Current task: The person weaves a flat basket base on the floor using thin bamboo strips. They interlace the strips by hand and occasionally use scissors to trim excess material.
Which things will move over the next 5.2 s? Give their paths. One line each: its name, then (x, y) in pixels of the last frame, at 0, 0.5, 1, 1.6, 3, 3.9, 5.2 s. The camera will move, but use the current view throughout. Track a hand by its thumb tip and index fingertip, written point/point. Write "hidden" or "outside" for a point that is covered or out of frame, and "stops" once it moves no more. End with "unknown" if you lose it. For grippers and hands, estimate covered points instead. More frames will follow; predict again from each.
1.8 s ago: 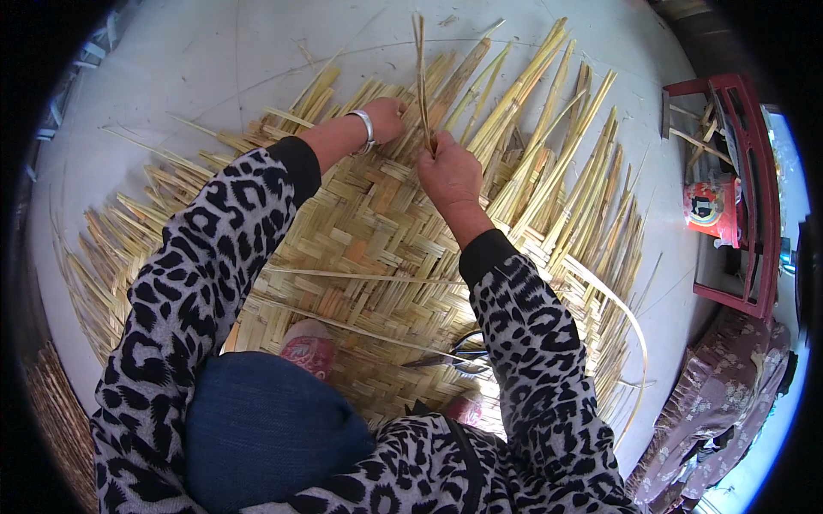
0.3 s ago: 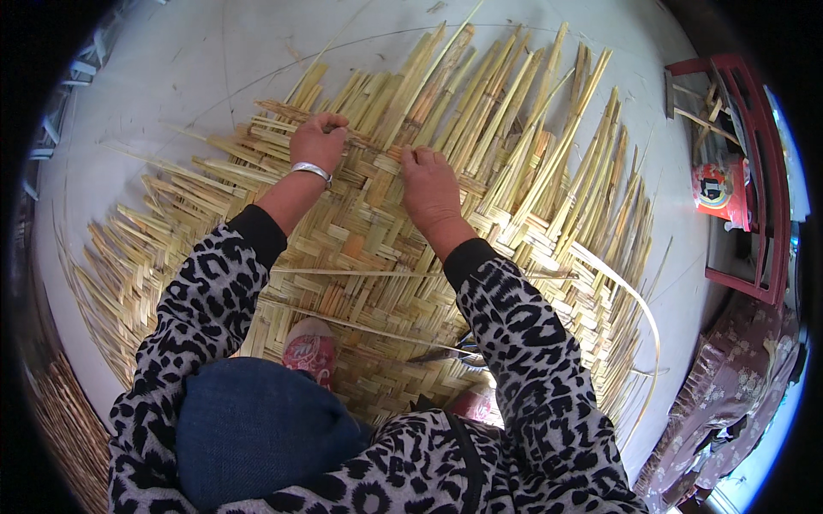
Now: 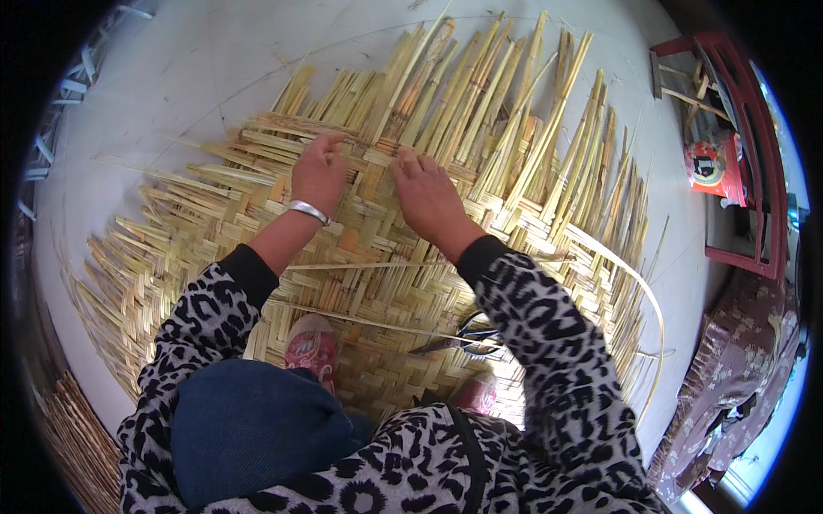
dark-handled scissors: (463, 341) (463, 341) (459, 333) (517, 330) (622, 335) (609, 330) (504, 350)
long curved bamboo strip: (637, 276) (637, 276) (637, 276) (646, 300) (641, 347) hidden (643, 355)
flat bamboo weaving strip: (366, 144) (451, 182) hidden hidden hidden (620, 267) (595, 204)
left hand: (343, 149)/(341, 130) (376, 168)/(382, 135) (362, 210)/(371, 177) (562, 237)/(564, 223) (626, 289)/(613, 282) (623, 277)/(620, 263) (585, 230)/(572, 223)
right hand: (411, 191)/(399, 162) (515, 344)/(508, 328) (476, 339)/(479, 334) (513, 353)/(516, 343) (615, 327)/(594, 342) (597, 325)/(583, 340) (602, 230)/(602, 225)

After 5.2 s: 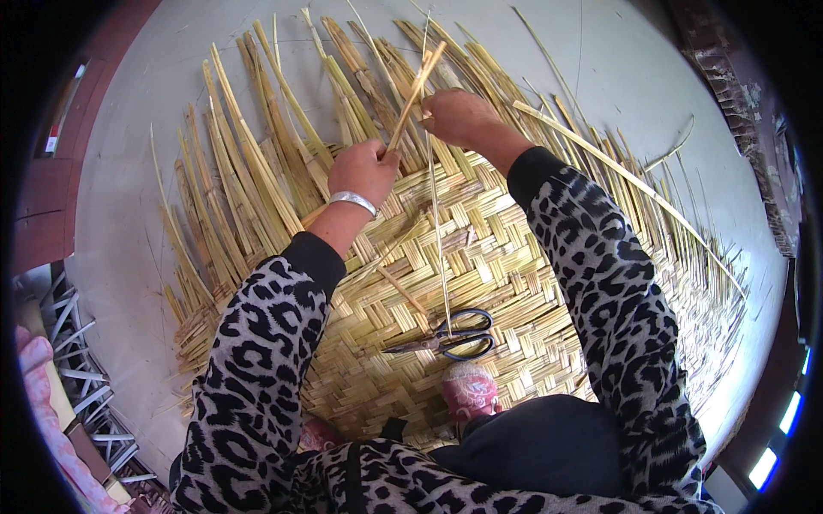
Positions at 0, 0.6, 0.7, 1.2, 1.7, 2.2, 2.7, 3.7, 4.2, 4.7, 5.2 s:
flat bamboo weaving strip: (411, 103) (398, 94) (395, 92) (391, 94) (364, 96) (391, 127) (420, 152) (467, 141) (477, 119) (450, 103) (442, 102)
thin bamboo sliver: (435, 199) (450, 190) (453, 185) (459, 237) stops
left hand: (398, 154)/(383, 163) (393, 151)/(378, 162) (393, 150)/(378, 162) (391, 151)/(376, 164) (381, 149)/(365, 163) (392, 154)/(380, 161) (392, 163)/(388, 155) (454, 156)/(454, 149) (476, 131)/(458, 138) (456, 124)/(448, 133) (450, 124)/(442, 133)
right hand: (430, 121)/(433, 113) (452, 136)/(454, 142) (459, 161)/(459, 173) (422, 125)/(436, 124) (402, 128)/(421, 120) (413, 124)/(410, 117) (458, 119)/(455, 114) (486, 131)/(478, 123) (489, 88)/(495, 88) (465, 92)/(470, 91) (467, 103)/(465, 91)

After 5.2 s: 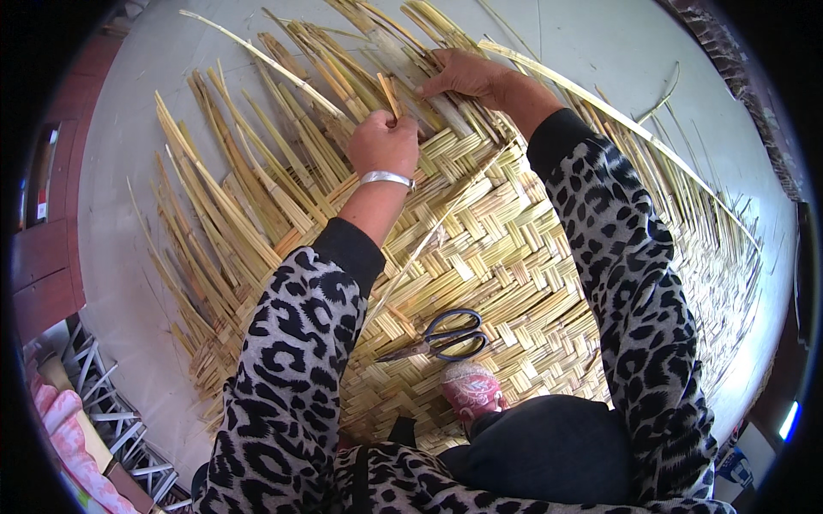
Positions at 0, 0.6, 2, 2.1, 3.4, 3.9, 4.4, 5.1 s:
long curved bamboo strip: (639, 127) (639, 127) (639, 127) (639, 127) (391, 44) (297, 28) (217, 403) (355, 288)
flat bamboo weaving strip: (390, 98) (389, 101) (377, 167) (377, 167) hidden hidden hidden hidden
left hand: (403, 119)/(398, 129) (405, 117)/(400, 123) (425, 193)/(405, 160) (422, 199)/(400, 165) (243, 247)/(228, 251) unknown
right hand: (415, 93)/(414, 79) (415, 100)/(422, 73) (451, 105)/(445, 73) (454, 110)/(443, 76) (513, 185)/(332, 116) (544, 126)/(503, 112) (431, 207)/(418, 196) (389, 287)/(383, 293)

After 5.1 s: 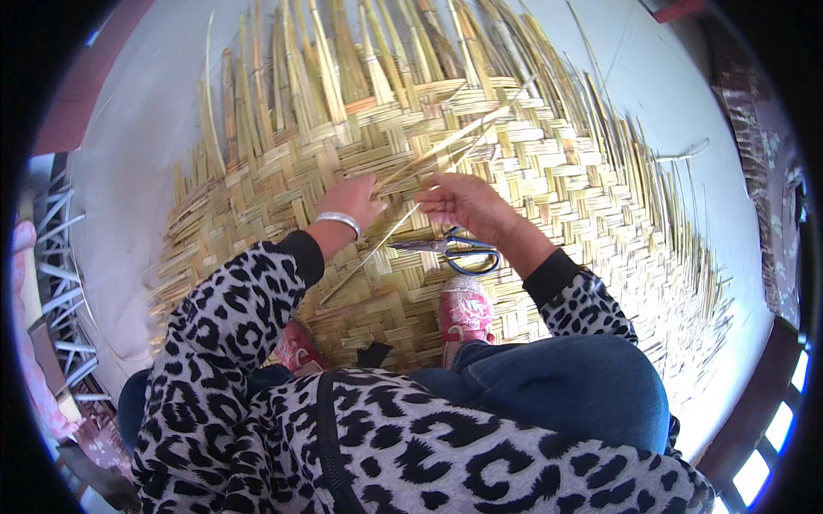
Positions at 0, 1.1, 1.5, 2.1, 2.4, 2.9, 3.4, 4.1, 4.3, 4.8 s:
long curved bamboo strip: (386, 184) (368, 192) (353, 185) (282, 97) (289, 87) (276, 92) (277, 114) (273, 107) (269, 96) (280, 103)
left hand: (381, 198)/(368, 192) (385, 184)/(380, 205) (371, 184)/(366, 197) (298, 90)/(301, 92) (299, 88)/(300, 92) (291, 75)/(296, 78) (286, 73)/(303, 76) (284, 66)/(305, 69) (283, 50)/(308, 49) (313, 50)/(327, 47)
right hand: (438, 173)/(425, 184) (447, 126)/(438, 126) (443, 114)/(436, 124) (402, 64)/(402, 73) (387, 66)/(400, 70) (372, 70)/(390, 76) (354, 70)/(366, 74) (346, 55)/(356, 49) (342, 47)/(354, 40) outside/(329, 4)

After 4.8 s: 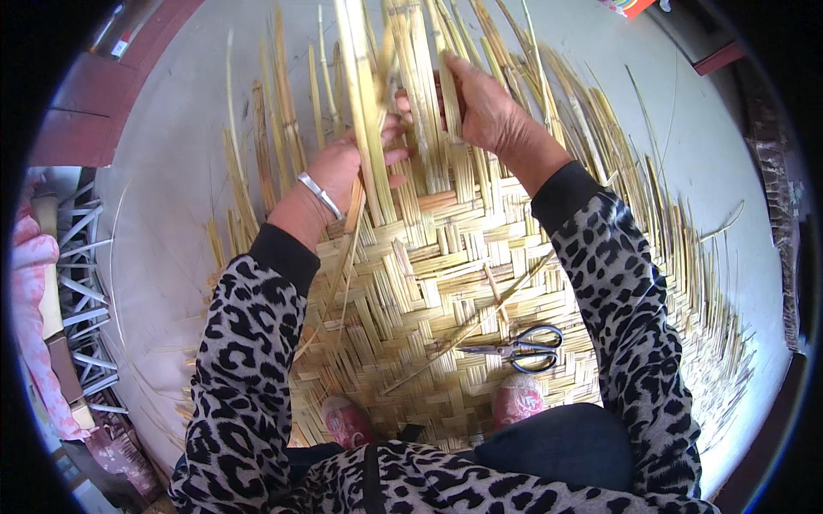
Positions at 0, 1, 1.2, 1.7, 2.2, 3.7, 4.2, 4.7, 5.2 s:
long curved bamboo strip: (355, 206) (379, 154) (388, 171) (389, 177) (387, 178) (311, 224) (348, 211) (368, 206) (414, 188)
left hand: (386, 132)/(399, 126) (365, 160)/(367, 162) (355, 184)/(354, 185) (355, 186)/(350, 190) (356, 191)/(351, 185) (385, 202)/(373, 176) (428, 225)/(414, 187) (485, 184)/(483, 160) (492, 161)/(473, 162)
right hand: (448, 52)/(404, 72) (513, 118)/(504, 119) (514, 149)/(510, 146) (506, 154)/(501, 152) (487, 145)/(491, 140) (478, 176)/(487, 163) (478, 179)/(485, 168) (530, 173)/(521, 157) (541, 133)/(541, 125)

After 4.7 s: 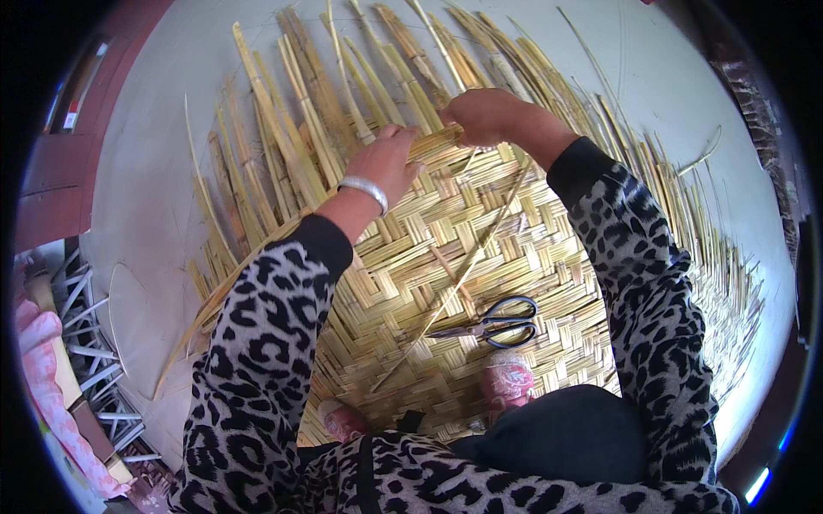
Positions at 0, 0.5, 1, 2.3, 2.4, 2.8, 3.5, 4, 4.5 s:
long curved bamboo strip: (309, 216) (345, 189) (335, 193) (364, 165) (366, 167) (367, 170) (344, 185) (349, 184) (356, 174)
left hand: (418, 165)/(412, 141) (421, 140)/(402, 145) (408, 130)/(401, 146) (426, 140)/(412, 145) (427, 139)/(411, 145) (435, 129)/(418, 127) (422, 160)/(416, 146) (415, 158)/(412, 148) (413, 150)/(404, 147)
right hand: (464, 142)/(452, 128) (464, 98)/(465, 90) (429, 105)/(443, 100) (475, 94)/(467, 88) (475, 94)/(469, 89) (490, 92)/(485, 86) (517, 106)/(511, 101) (517, 145)/(505, 135) (492, 140)/(489, 133)

